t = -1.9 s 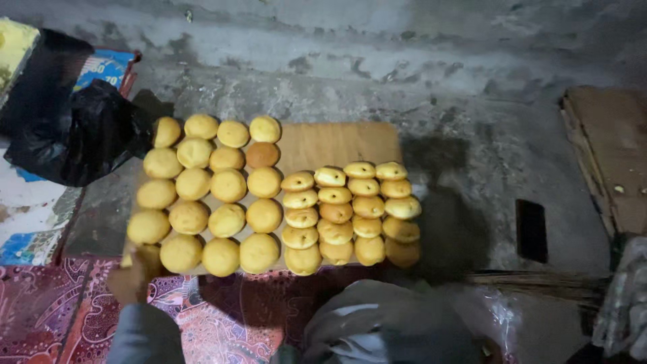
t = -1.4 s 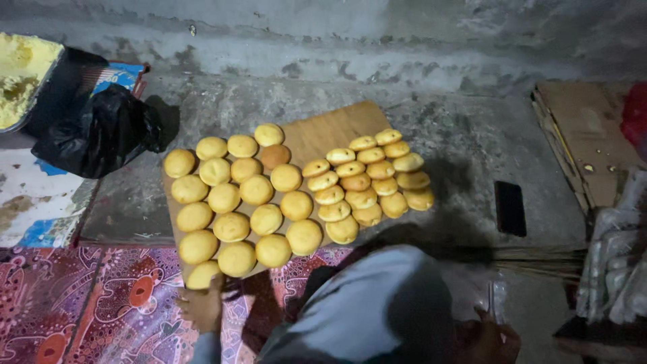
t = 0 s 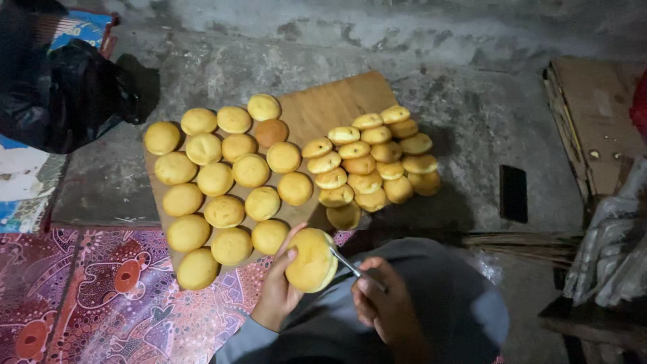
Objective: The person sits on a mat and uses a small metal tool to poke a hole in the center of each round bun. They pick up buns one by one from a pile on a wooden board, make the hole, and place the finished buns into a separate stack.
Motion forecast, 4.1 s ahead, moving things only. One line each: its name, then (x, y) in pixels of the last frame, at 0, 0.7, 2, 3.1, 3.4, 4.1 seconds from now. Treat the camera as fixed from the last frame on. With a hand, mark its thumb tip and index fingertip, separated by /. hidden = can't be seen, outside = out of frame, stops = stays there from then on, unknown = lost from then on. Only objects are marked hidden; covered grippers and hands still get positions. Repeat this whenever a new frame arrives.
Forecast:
small metal poking tool: (356, 270) (362, 288) (367, 284) (394, 304) (378, 323) (375, 324)
round yellow bun: (310, 260) (345, 298) (345, 287) (340, 296) (345, 310) (342, 323)
left hand: (294, 249)/(306, 226) (346, 294)/(346, 258) (339, 269)/(340, 246) (330, 327)/(344, 256) (325, 341)/(353, 272) (330, 355)/(354, 277)
right hand: (365, 280)/(364, 272) (358, 293)/(364, 297) (363, 263)/(360, 275) (400, 307)/(412, 302) (386, 343)/(396, 326) (389, 345)/(396, 330)

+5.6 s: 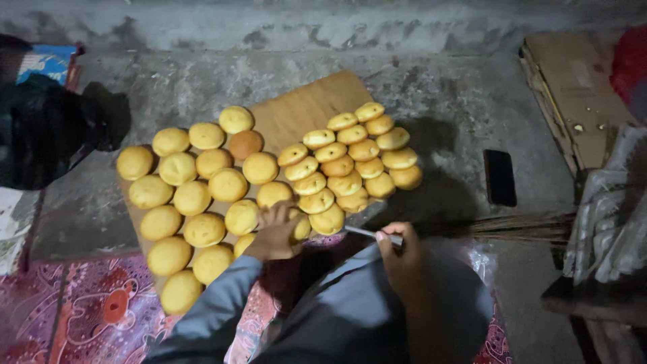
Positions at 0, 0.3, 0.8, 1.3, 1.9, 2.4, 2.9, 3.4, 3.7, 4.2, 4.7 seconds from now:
small metal poking tool: (372, 235) (377, 222) (353, 258) (338, 296) (345, 296) (347, 288) (347, 281) (337, 265) (344, 261) (348, 254) (346, 253)
round yellow bun: (274, 196) (274, 196) (296, 246) (296, 279) (316, 293) (317, 290) (322, 292) (315, 263) (286, 215) stops
round yellow bun: (260, 168) (260, 168) (260, 168) (260, 168) (260, 168) (260, 168) (260, 168) (260, 168) (260, 168) (264, 164) (274, 216)
left hand: (298, 250)/(303, 216) (283, 203)/(257, 188) (285, 239)/(283, 222) (295, 269)/(293, 247) (319, 272)/(323, 261) (320, 266)/(324, 257) (318, 264)/(323, 255) (317, 293)/(312, 239) (285, 226)/(296, 202) (259, 165)/(241, 159) (268, 225)/(254, 199)
right hand: (379, 234)/(385, 232) (377, 230)/(380, 223) (359, 257)/(364, 256) (348, 296)/(358, 301) (339, 288)/(346, 298) (337, 274)/(340, 285) (331, 269)/(339, 278) (339, 251)/(340, 260) (359, 246)/(355, 254) (364, 241)/(361, 249) (365, 241)/(356, 252)

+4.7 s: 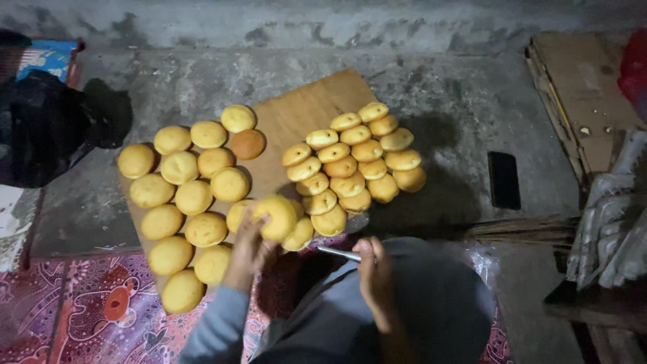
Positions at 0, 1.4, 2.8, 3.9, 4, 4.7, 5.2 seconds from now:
small metal poking tool: (346, 254) (350, 284) (344, 276) (340, 260) (338, 260) (333, 257) (345, 249)
round yellow bun: (274, 217) (314, 285) (317, 291) (281, 192) stops
round orange-brown bun: (247, 144) (247, 144) (247, 144) (247, 144) (247, 144) (267, 156) (296, 238)
left hand: (268, 226)/(254, 199) (312, 263)/(316, 250) (305, 264)/(316, 253) (279, 195)/(290, 182) (276, 190)/(280, 177) (256, 163)/(247, 148) (273, 228)/(293, 214)
right hand: (365, 243)/(356, 253) (349, 270)/(352, 272) (328, 258)/(335, 269) (352, 245)/(351, 258) (352, 246)/(350, 257) (345, 242)/(344, 253) (354, 253)/(357, 247)

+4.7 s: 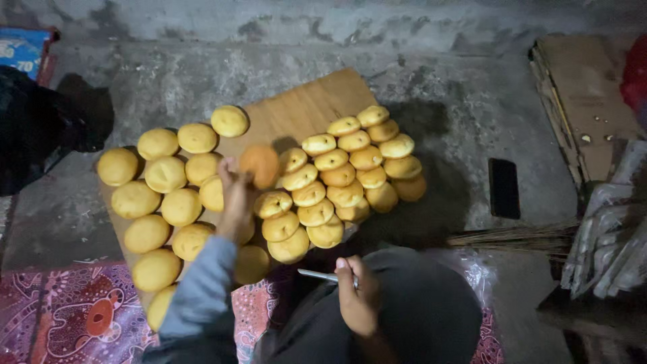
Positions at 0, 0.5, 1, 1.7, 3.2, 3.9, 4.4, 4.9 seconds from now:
small metal poking tool: (328, 276) (340, 266) (334, 283) (324, 296) (340, 301) (351, 303) (336, 297) (326, 302)
round orange-brown bun: (259, 166) (289, 256) (286, 266) (282, 275) (313, 299) (323, 294) (313, 291) (279, 289)
left hand: (247, 174)/(238, 158) (265, 246)/(286, 230) (278, 258)/(277, 238) (250, 254)/(271, 243) (295, 269)/(313, 264) (299, 271)/(317, 260) (321, 327)/(312, 258) (288, 323)/(280, 254)
right hand: (341, 261)/(340, 272) (349, 271)/(353, 264) (342, 286)/(343, 280) (331, 295)/(338, 298) (328, 286)/(335, 297) (343, 278)/(341, 284) (337, 281)/(338, 290) (333, 297)/(339, 299)

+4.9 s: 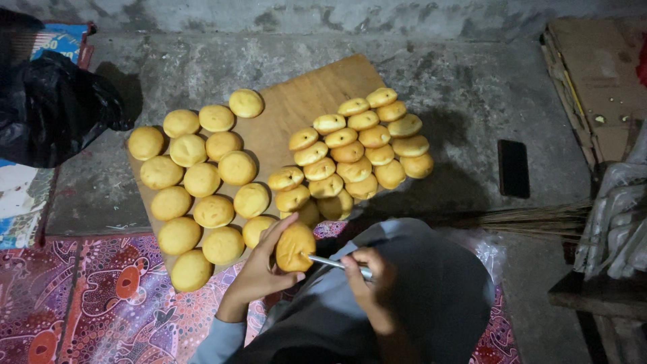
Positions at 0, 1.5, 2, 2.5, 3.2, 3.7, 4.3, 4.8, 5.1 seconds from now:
small metal poking tool: (338, 264) (350, 269) (340, 261) (327, 254) (341, 248) (343, 252) (339, 274) (342, 269) (342, 270)
round orange-brown bun: (294, 248) (277, 163) stops
round yellow bun: (246, 103) (246, 103) (249, 89) (238, 168) (289, 246) (295, 257) (307, 283) (304, 268) (306, 274)
left hand: (302, 278)/(296, 215) (259, 144)/(260, 141) (254, 111)/(226, 100) (218, 178)/(231, 163) (291, 238)/(281, 212) (295, 249)/(289, 218) (317, 275)/(322, 245) (310, 247)/(308, 229) (311, 247)/(313, 233)
right hand: (345, 259)/(351, 262) (370, 258)/(366, 264) (356, 251)/(355, 259) (341, 243)/(340, 248) (348, 250)/(349, 247) (353, 251)/(354, 251) (327, 262)/(333, 266) (335, 249)/(339, 261) (337, 253)/(339, 261)

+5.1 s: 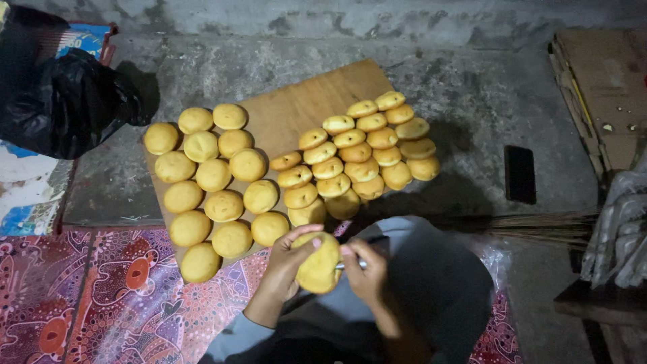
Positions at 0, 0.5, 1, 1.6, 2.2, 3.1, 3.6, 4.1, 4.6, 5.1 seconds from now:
small metal poking tool: (349, 265) (361, 263) (366, 272) (357, 266) (359, 268) (346, 251) (349, 250) (350, 250) (355, 248) (345, 258)
round yellow bun: (316, 262) (326, 264) (332, 264) (322, 266) (324, 265) (290, 163) (286, 147) (280, 148) stops
round yellow bun: (270, 229) (270, 229) (270, 229) (270, 229) (270, 229) (270, 229) (270, 229) (270, 230) (275, 229) (296, 243)
left hand: (320, 242)/(322, 228) (331, 247)/(330, 233) (334, 246)/(334, 232) (323, 243)/(325, 232) (316, 246)/(320, 234) (287, 189)/(289, 146) (281, 160)/(290, 135) (278, 242)/(251, 224) (285, 238)/(261, 212) (284, 235)/(287, 218)
right hand: (345, 249)/(346, 257) (346, 248)/(348, 260) (359, 250)/(357, 255) (342, 249)/(345, 259) (357, 250)/(358, 257) (359, 242)/(361, 247) (361, 242)/(358, 245) (365, 244)/(362, 249) (371, 244)/(368, 247) (354, 259)/(355, 258)

